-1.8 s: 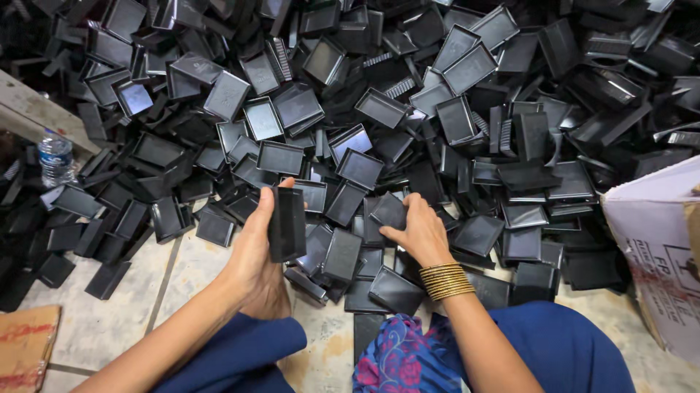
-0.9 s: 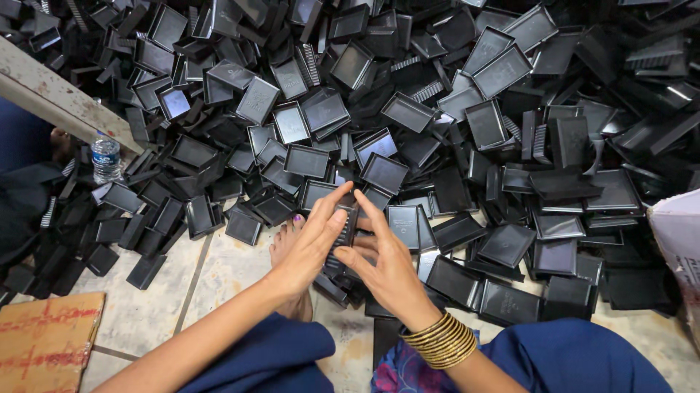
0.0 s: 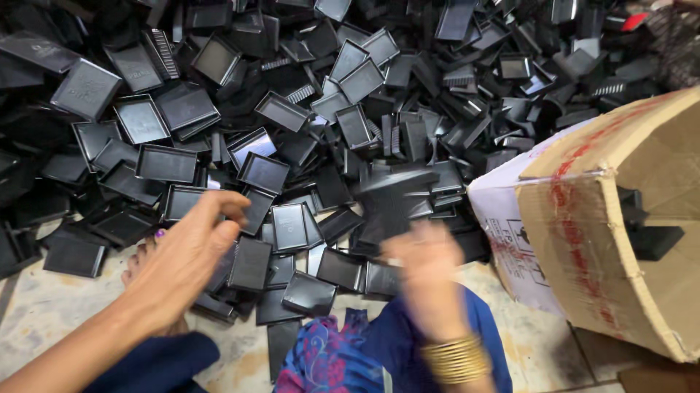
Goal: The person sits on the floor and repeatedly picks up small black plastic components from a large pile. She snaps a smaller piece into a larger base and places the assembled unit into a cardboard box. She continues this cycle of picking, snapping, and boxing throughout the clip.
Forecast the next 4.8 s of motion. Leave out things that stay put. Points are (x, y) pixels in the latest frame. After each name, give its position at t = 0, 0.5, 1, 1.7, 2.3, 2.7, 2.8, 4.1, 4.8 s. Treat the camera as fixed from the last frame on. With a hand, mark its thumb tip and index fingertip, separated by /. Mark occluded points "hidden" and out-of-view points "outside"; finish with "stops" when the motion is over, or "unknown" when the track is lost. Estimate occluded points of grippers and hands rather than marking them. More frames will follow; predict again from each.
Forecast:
black plastic case half: hidden hidden hidden (400, 158) (237, 220) (240, 232) (238, 236) (237, 212) (295, 254)
black plastic case lid: hidden hidden hidden hidden (300, 277) (259, 226) (262, 229) (263, 200) (301, 260)
left hand: (237, 218)/(242, 202) (194, 248)/(192, 220) (205, 261)/(208, 239) (246, 266)/(248, 255) (227, 211)/(239, 197) (221, 210)/(242, 189) (221, 207)/(240, 181) (221, 182)/(219, 138) (292, 234)/(253, 254)
right hand: (403, 238)/(405, 222) (413, 174)/(416, 160) (397, 146)/(420, 126) (387, 177)/(416, 168) (270, 225)/(272, 253) (265, 211)/(273, 201) (266, 216)/(273, 203) (270, 210)/(261, 188) (309, 270)/(302, 243)

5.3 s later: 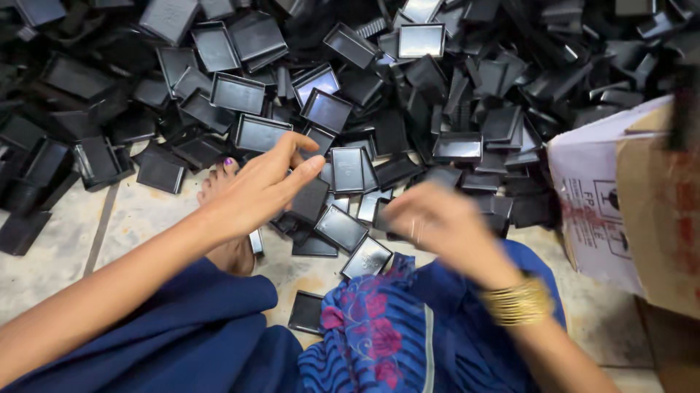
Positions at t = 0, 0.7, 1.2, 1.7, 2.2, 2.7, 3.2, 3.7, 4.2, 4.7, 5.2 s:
black ribbed plastic case half: hidden hidden hidden hidden (248, 132) (263, 112) (302, 147) (287, 153) (282, 154) (289, 146) (317, 244)
black plastic case lid: hidden hidden hidden hidden hidden hidden (319, 138) (308, 149) (301, 154) (300, 145) (332, 245)
left hand: (320, 163)/(311, 151) (295, 200)/(297, 186) (298, 197)/(300, 183) (251, 151)/(246, 141) (274, 174)/(236, 124) (276, 130)/(248, 94) (304, 140)/(298, 101) (295, 148)/(290, 107) (292, 150)/(292, 107) (302, 162)/(295, 110) (290, 140)/(301, 145)
right hand: (409, 231)/(403, 221) (417, 234)/(424, 212) (542, 163)/(565, 150) unknown

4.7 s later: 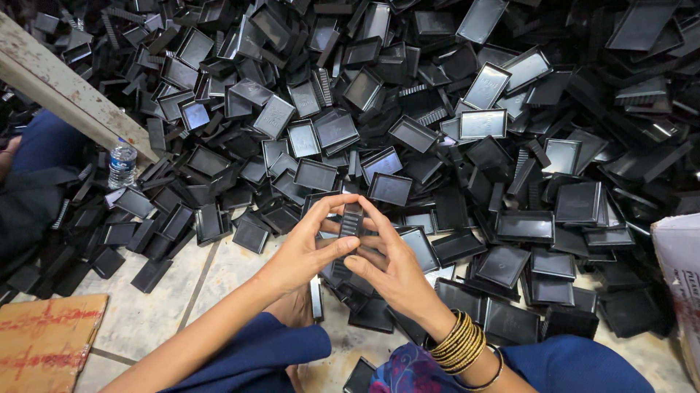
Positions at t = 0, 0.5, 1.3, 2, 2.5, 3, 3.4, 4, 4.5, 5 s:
black ribbed plastic case half: (349, 227) (368, 320) (382, 291) (394, 267) hidden hidden hidden hidden hidden hidden
black plastic case lid: (358, 227) (382, 322) (391, 296) (399, 274) hidden hidden hidden hidden hidden hidden
black ribbed plastic case half: hidden hidden hidden hidden hidden (340, 264) (357, 241) (299, 214) (342, 233) (347, 232)
black plastic case lid: hidden hidden hidden hidden hidden hidden hidden (363, 258) (357, 228) (362, 223)
left hand: (358, 242)/(356, 196) (351, 221)/(361, 223) (362, 228)/(359, 217) (389, 249)/(367, 256) (365, 218)/(377, 208) (337, 223)/(333, 204) (350, 236)/(346, 222) (285, 187)/(298, 187) (344, 198)/(349, 174) (347, 195)/(356, 166)
right hand: (351, 259)/(367, 198) (357, 256)/(353, 238) (336, 362)/(329, 325) (408, 301)/(403, 281) outside (375, 276)/(349, 252) (387, 234)/(376, 225) (374, 271)/(361, 244) (353, 239)/(368, 191) (357, 243)/(369, 190)

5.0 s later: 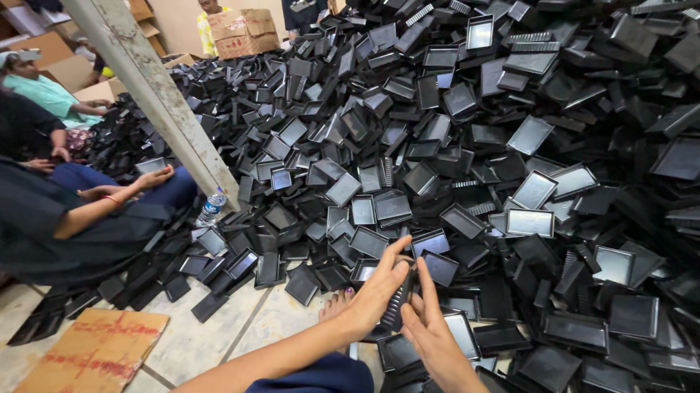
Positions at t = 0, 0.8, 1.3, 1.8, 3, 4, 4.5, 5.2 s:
black plastic case half: hidden hidden hidden hidden hidden hidden (412, 346) (411, 318)
left hand: (402, 263)/(410, 241) (404, 268)/(391, 288) (405, 284)/(395, 287) (398, 285)/(394, 268) (422, 321)/(428, 289) outside/(441, 390) (432, 340)/(423, 283) (414, 269)/(432, 287)
right hand: (403, 310)/(419, 265) (421, 310)/(419, 292) (418, 311)/(412, 293) outside outside/(386, 391) outside/(385, 373) (406, 338)/(406, 323) (412, 329)/(401, 325)

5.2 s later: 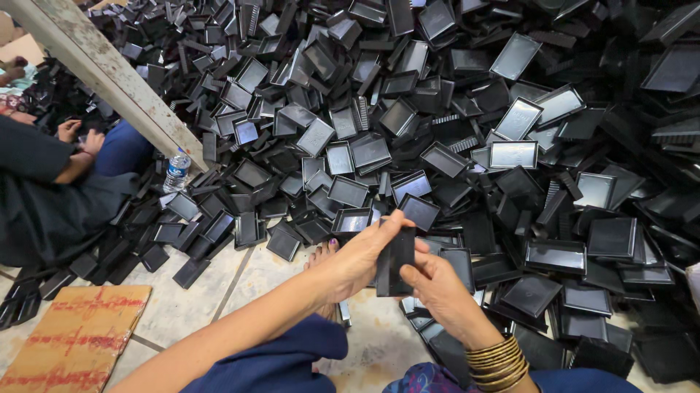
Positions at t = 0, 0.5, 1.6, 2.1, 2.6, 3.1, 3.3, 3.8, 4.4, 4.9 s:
black plastic case half: (395, 261) (360, 233) (362, 229) (362, 228) (361, 229) (358, 226) (353, 226) (362, 233) hidden hidden
black plastic case lid: (457, 269) (454, 263) (428, 273) (427, 279) (428, 275) (431, 258) (431, 250) (412, 224) hidden hidden
black plastic case lid: hidden hidden hidden hidden hidden hidden hidden hidden (468, 239) (441, 250)
left hand: (394, 212)/(414, 229) (333, 187)/(372, 204) (342, 190)/(372, 205) (344, 190)/(374, 204) (343, 189)/(373, 203) (337, 189)/(370, 195) (333, 188)/(368, 196) (350, 192)/(386, 217) (349, 224)/(354, 218) (352, 227)/(361, 222)
right hand: (397, 271)/(385, 268) (444, 300)/(447, 270) (444, 267)/(447, 254) (445, 273)/(445, 261) (446, 266)/(446, 254) (450, 258)/(450, 240) (449, 257)/(450, 235) (417, 246)/(417, 227) (455, 243)/(461, 233) (382, 275)/(381, 249)

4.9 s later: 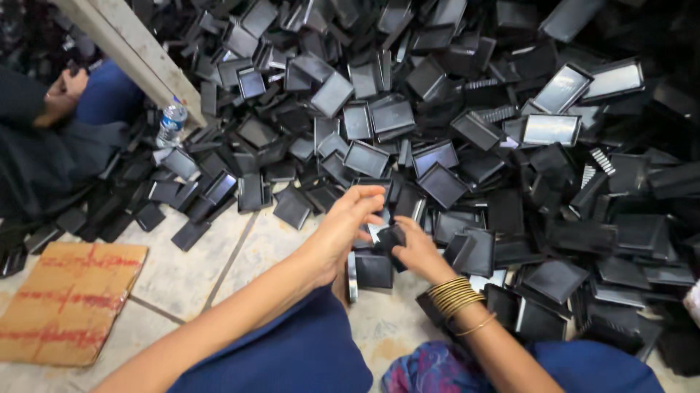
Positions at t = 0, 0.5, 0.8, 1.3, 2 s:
black ribbed plastic case half: (392, 242) (385, 204) (400, 223) (409, 219) (414, 219)
black plastic case lid: (471, 229) (437, 247) (416, 224) (431, 214) (427, 223)
left hand: (377, 198)/(383, 193) (383, 183)/(389, 160) (413, 201)/(424, 182) (422, 202)/(425, 172) (430, 214)/(432, 172)
right hand: (395, 249)/(395, 221) (432, 252)/(403, 223) (433, 232)/(428, 215) (432, 233)/(454, 182) (422, 240)/(446, 181)

